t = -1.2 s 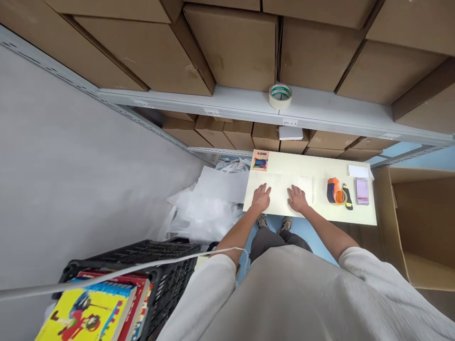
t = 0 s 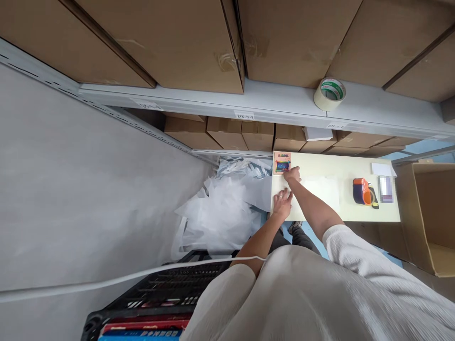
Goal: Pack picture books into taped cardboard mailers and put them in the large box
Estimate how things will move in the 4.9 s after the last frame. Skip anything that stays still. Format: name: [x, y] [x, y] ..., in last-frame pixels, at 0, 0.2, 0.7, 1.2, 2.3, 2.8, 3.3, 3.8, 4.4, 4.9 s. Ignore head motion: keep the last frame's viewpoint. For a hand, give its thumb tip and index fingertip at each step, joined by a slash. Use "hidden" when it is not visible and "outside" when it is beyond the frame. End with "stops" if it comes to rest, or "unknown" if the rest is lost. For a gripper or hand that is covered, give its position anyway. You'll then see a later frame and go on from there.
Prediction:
small pink picture book: [282, 164] [282, 163] [321, 188] [325, 191] [320, 191] [319, 187] [319, 189] [315, 187] [303, 189] [316, 189]
left hand: [290, 205]/[293, 192] [290, 206]/[293, 191] [289, 204]/[292, 190] [312, 206]/[317, 195] unknown
right hand: [285, 170]/[290, 168] [288, 169]/[287, 169] [326, 194]/[323, 195] [335, 198]/[333, 193] [321, 196]/[316, 193] [317, 201]/[313, 196] [322, 193]/[323, 193] [312, 194]/[314, 192] [310, 197]/[307, 193] [319, 197]/[317, 193]

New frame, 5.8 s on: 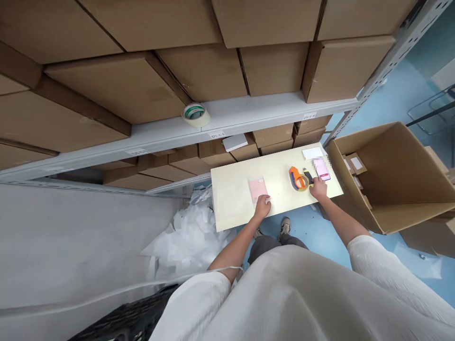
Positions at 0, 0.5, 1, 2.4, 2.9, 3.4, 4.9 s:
black and yellow utility knife: [309, 177] [312, 175] [291, 170] [240, 192] [241, 199] [243, 209] [249, 210]
left hand: [267, 203]/[271, 197] [270, 204]/[273, 199] [262, 204]/[265, 198] [237, 201]/[240, 188] [238, 202]/[241, 188] [236, 202]/[238, 193] [229, 217]/[233, 213]
right hand: [311, 187]/[312, 182] [312, 181]/[314, 176] [291, 174]/[290, 172] [238, 199]/[242, 197] [240, 205]/[243, 203] [242, 216]/[246, 214] [249, 213]/[253, 217]

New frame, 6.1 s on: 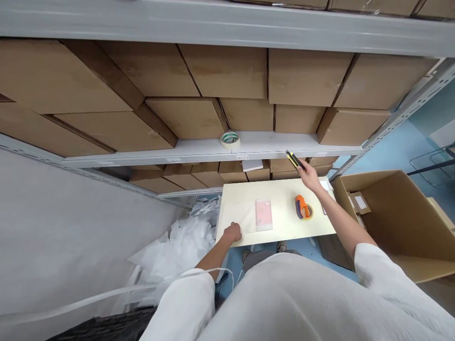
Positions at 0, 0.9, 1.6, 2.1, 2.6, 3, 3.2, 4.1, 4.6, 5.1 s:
black and yellow utility knife: [296, 161] [296, 142] [300, 142] stops
white foam offcut: [233, 218] [231, 219] [233, 220] [231, 219] [230, 218] [229, 218] [228, 218] [225, 228] [189, 246] [174, 259]
left hand: [237, 236]/[237, 229] [239, 237]/[237, 226] [235, 224]/[237, 219] [242, 215]/[240, 203] [237, 215]/[236, 204] [233, 214]/[233, 203] [231, 214]/[233, 204] [216, 227]/[219, 226] [177, 252]/[166, 244] [165, 265]/[142, 261]
right hand: [298, 167]/[294, 159] [301, 148]/[295, 140] [259, 210]/[254, 205] [250, 216]/[250, 205] [251, 217]/[251, 205] [251, 217]/[250, 205] [251, 217]/[250, 205] [234, 223]/[234, 223] [196, 237]/[192, 235] [192, 244]/[187, 244]

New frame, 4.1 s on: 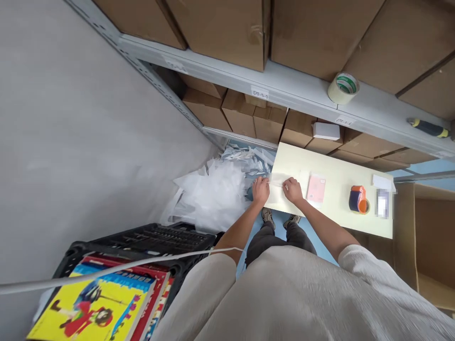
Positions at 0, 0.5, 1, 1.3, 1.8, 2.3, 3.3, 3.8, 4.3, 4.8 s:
small pink picture book: [316, 188] [316, 188] [316, 188] [316, 188] [316, 188] [316, 188] [314, 186] [299, 182] [298, 182] [288, 166]
translucent white foam wrapping sheet: [313, 189] [313, 189] [313, 189] [313, 189] [313, 189] [313, 189] [313, 188] [299, 186] [298, 186] [288, 169]
white foam offcut: [274, 188] [240, 191] [226, 198] [221, 192] hidden hidden hidden hidden hidden hidden
left hand: [267, 183]/[268, 183] [230, 193]/[220, 182] [217, 200]/[198, 188] [223, 204]/[209, 193] [230, 199]/[223, 186] [277, 181]/[279, 169] [312, 193]/[312, 189] [295, 178]/[291, 176] [292, 185]/[291, 178] [284, 178]/[286, 169]
right hand: [284, 187]/[283, 186] [248, 186]/[243, 182] [242, 190]/[236, 188] [242, 191]/[237, 190] [248, 188]/[244, 187] [293, 180]/[288, 176] [324, 186]/[323, 185] [310, 189]/[309, 187] [305, 188]/[305, 186] [294, 171]/[293, 169]

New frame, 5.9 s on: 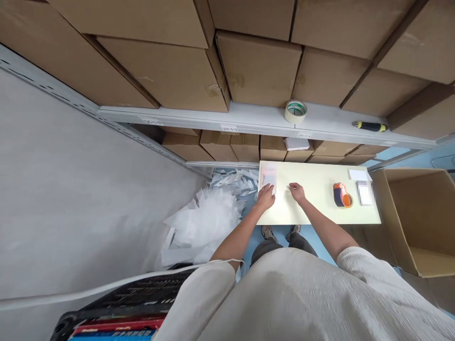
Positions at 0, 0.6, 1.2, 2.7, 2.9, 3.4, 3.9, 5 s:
left hand: [273, 196]/[274, 186] [294, 210]/[293, 198] [287, 261]/[281, 246] outside outside unknown
right hand: [290, 188]/[289, 185] [312, 201]/[308, 198] [297, 234]/[292, 233] outside outside unknown

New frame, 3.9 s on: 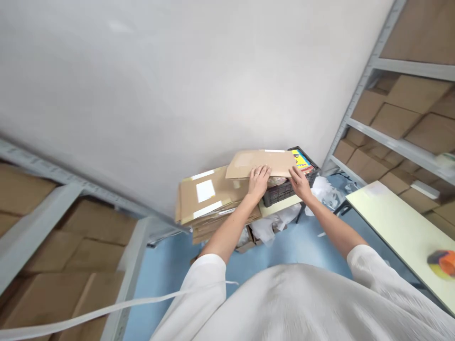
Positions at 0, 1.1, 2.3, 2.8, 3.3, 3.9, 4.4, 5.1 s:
brown cardboard mailer with white label: [262, 165] [416, 191] [396, 201] [402, 199] [430, 191] [433, 191] [434, 190] [429, 193]
left hand: [265, 179]/[273, 167] [397, 200]/[412, 202] [369, 197]/[368, 196] [370, 194]/[371, 187] [401, 180]/[396, 180] [408, 186]/[408, 184] [398, 188]/[405, 187] [405, 190]/[409, 185]
right hand: [290, 178]/[287, 169] [426, 222]/[432, 213] [407, 226]/[409, 228] unknown

